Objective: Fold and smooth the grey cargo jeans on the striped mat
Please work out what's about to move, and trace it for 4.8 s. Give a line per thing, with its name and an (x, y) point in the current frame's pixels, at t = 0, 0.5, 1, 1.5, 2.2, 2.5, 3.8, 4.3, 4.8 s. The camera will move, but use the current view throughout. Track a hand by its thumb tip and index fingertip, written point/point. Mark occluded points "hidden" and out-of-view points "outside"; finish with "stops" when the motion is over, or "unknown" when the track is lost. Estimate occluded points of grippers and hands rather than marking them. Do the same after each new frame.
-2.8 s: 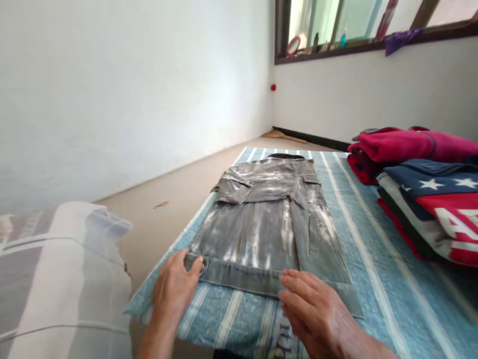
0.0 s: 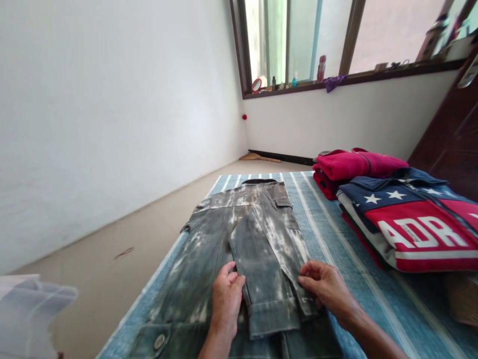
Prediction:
grey tie-dye denim garment: (240, 242) (245, 241) (244, 238) (241, 227) (241, 227) (241, 227) hidden (231, 237) (263, 234)
left hand: (244, 275)/(239, 263) (241, 269)/(239, 255) (253, 264)/(252, 254) (257, 235)/(249, 223) (257, 235)/(251, 223) (262, 233)/(255, 221) unknown
right hand: (299, 279)/(301, 279) (300, 280)/(301, 281) (297, 259)/(298, 261) (255, 207)/(255, 205) (249, 202)/(252, 200) (249, 203)/(253, 199) unknown

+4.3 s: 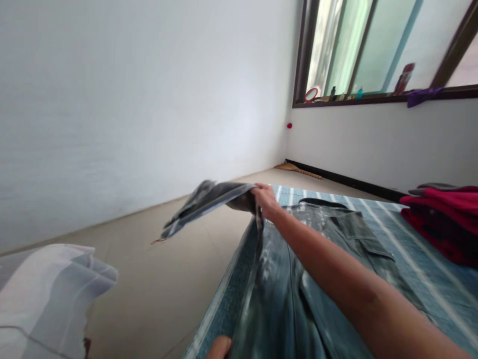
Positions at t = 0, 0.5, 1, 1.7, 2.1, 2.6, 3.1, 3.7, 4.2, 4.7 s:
grey tie-dye denim garment: (310, 274) (347, 280) (379, 296) (379, 300) (386, 303) (395, 314) (391, 317) (393, 315) (394, 319) (390, 316)
right hand: (251, 192)/(247, 194) (386, 230)/(388, 231) (392, 224)/(391, 227) (391, 250)/(394, 258) (426, 290)/(431, 300) outside outside outside outside unknown

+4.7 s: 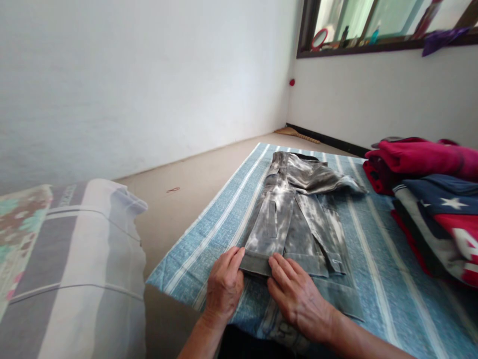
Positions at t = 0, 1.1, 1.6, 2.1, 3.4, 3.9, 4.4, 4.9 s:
left hand: (233, 265)/(245, 250) (236, 266)/(245, 246) (281, 204)/(273, 193) (280, 203)/(273, 196) (282, 173)/(281, 169) (291, 177)/(284, 174) unknown
right hand: (272, 290)/(268, 284) (263, 296)/(259, 286) unknown

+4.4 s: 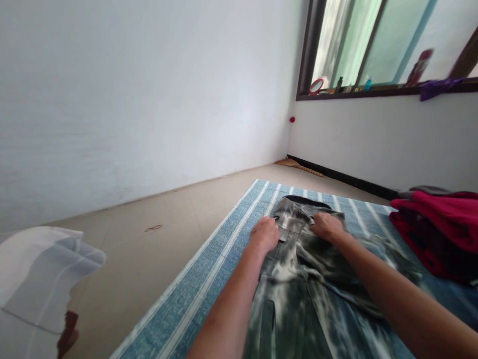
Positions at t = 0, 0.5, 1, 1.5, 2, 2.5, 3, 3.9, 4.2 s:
right hand: (318, 224)/(317, 225) (317, 282)/(304, 274) (315, 281)/(311, 285) (304, 305)/(291, 291) (303, 323)/(293, 306) (286, 200)/(288, 206) (276, 198)/(279, 198) unknown

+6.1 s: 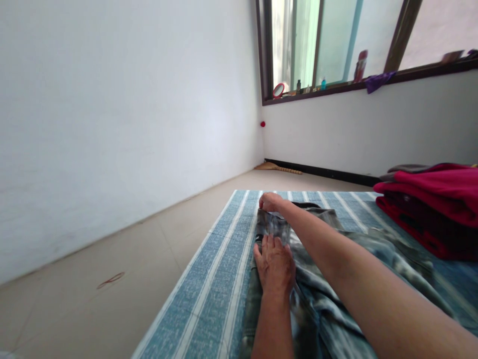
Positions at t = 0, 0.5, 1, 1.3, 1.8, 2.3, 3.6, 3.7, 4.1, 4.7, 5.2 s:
grey tie-dye denim garment: (308, 294) (308, 295) (308, 296) (309, 296) (310, 292) (310, 295) (313, 281) stops
right hand: (258, 202)/(261, 201) (266, 212)/(260, 212) (262, 212)/(263, 212) (261, 210)/(263, 209) (258, 213)/(262, 212) (257, 213)/(259, 210) (248, 231)/(254, 226) (250, 229)/(254, 224) (254, 225)/(255, 222) (256, 228)/(260, 233) (299, 223)/(305, 219)

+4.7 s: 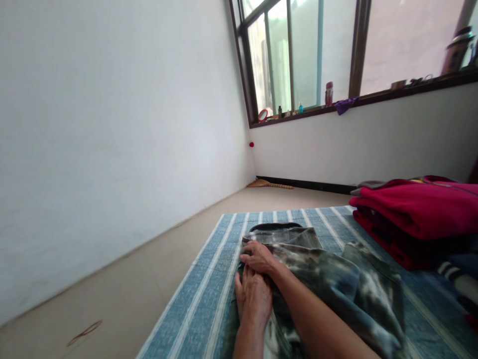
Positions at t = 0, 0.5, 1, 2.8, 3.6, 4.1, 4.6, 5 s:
grey tie-dye denim garment: (293, 314) (293, 314) (293, 314) (286, 310) stops
left hand: (262, 282)/(265, 266) (261, 273)/(262, 261) (261, 274)/(261, 262) (251, 233)/(248, 234) (251, 230)/(249, 232) (249, 235)/(245, 234) (244, 230)/(243, 232) (246, 234)/(243, 231)
right hand: (242, 257)/(246, 262) (281, 249)/(289, 242) (290, 251)/(299, 242) stops

